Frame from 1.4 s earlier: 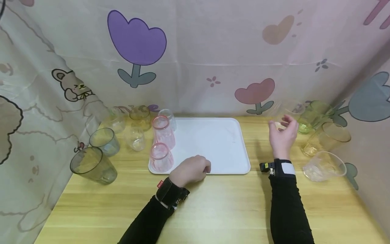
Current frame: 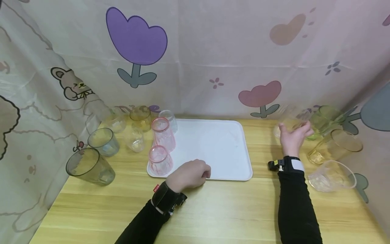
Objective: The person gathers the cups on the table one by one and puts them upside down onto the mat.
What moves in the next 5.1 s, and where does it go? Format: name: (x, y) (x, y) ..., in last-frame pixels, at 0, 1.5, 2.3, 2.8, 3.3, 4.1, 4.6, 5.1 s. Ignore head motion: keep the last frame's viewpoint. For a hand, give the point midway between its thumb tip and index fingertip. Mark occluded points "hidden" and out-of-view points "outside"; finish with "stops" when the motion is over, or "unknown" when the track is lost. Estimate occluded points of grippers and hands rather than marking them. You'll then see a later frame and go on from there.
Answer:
tall clear glass: (290, 122) (256, 119) (221, 130) (215, 136) (214, 134) (202, 128) (195, 120) (190, 117)
left hand: (208, 181) (214, 174) (212, 146) (212, 147) (213, 144) (206, 129) (198, 116) (193, 110)
right hand: (302, 120) (269, 117) (233, 126) (224, 131) (226, 128) (252, 131) (249, 141) (249, 144)

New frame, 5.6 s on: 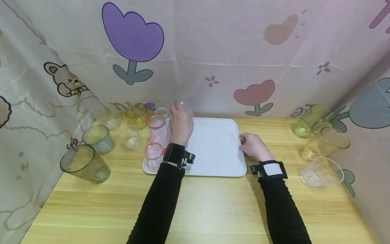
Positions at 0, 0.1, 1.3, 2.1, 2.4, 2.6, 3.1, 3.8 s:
left hand: (187, 106) (186, 106) (190, 96) (131, 116) (113, 129) (91, 139) (67, 158) (80, 161)

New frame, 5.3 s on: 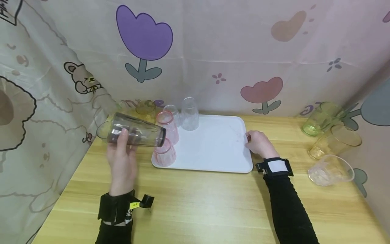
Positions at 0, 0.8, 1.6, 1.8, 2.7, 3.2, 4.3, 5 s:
tall dark gray glass: (137, 131) (172, 131) (183, 133) (183, 133) (180, 128) (188, 112) (194, 119) (190, 127)
left hand: (123, 128) (162, 123) (171, 123) (172, 123) (166, 120) (159, 121) (147, 138) (153, 150)
right hand: (251, 141) (239, 122) (205, 140) (201, 143) (195, 132) (205, 111) (197, 112) (193, 120)

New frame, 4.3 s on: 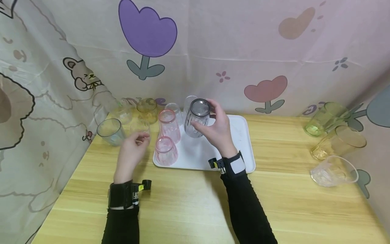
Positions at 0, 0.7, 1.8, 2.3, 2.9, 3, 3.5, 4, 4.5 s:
tall dark gray glass: (197, 118) (193, 126) (191, 128) stops
left hand: (149, 137) (155, 150) (155, 149) (149, 136) (135, 129) (135, 129) (138, 131) stops
right hand: (201, 111) (196, 119) (194, 120) (197, 117) (225, 112) (229, 113) (243, 124) (256, 132) (255, 135)

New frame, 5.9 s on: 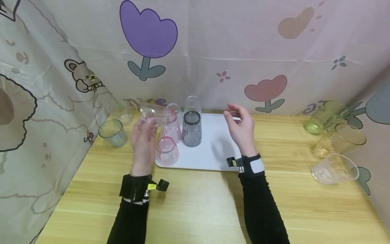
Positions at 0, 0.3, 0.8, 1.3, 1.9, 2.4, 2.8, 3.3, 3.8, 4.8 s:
short clear glass: (155, 114) (168, 117) (178, 120) (183, 121) (198, 117) (199, 129) (196, 142) (192, 149) (190, 153) (189, 154)
left hand: (152, 117) (164, 118) (172, 123) (175, 121) (147, 121) (155, 137) (158, 144) (159, 147) (159, 147) (156, 142)
right hand: (231, 109) (210, 110) (191, 120) (193, 122) (208, 114) (199, 128) (193, 141) (191, 149) (188, 154) (193, 139)

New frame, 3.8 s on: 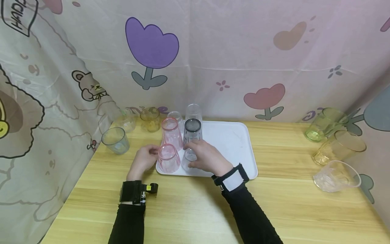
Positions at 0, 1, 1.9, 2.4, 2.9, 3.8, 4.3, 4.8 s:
short blue glass: (116, 140) (116, 140) (116, 140) (115, 139) (115, 139) (130, 127) (144, 125) (157, 127)
left hand: (160, 153) (158, 148) (110, 132) (112, 141) (113, 140) (122, 130) (137, 125) (151, 125)
right hand: (189, 160) (193, 145) (253, 134) (257, 143) (256, 146) (255, 143) (254, 135) (230, 119)

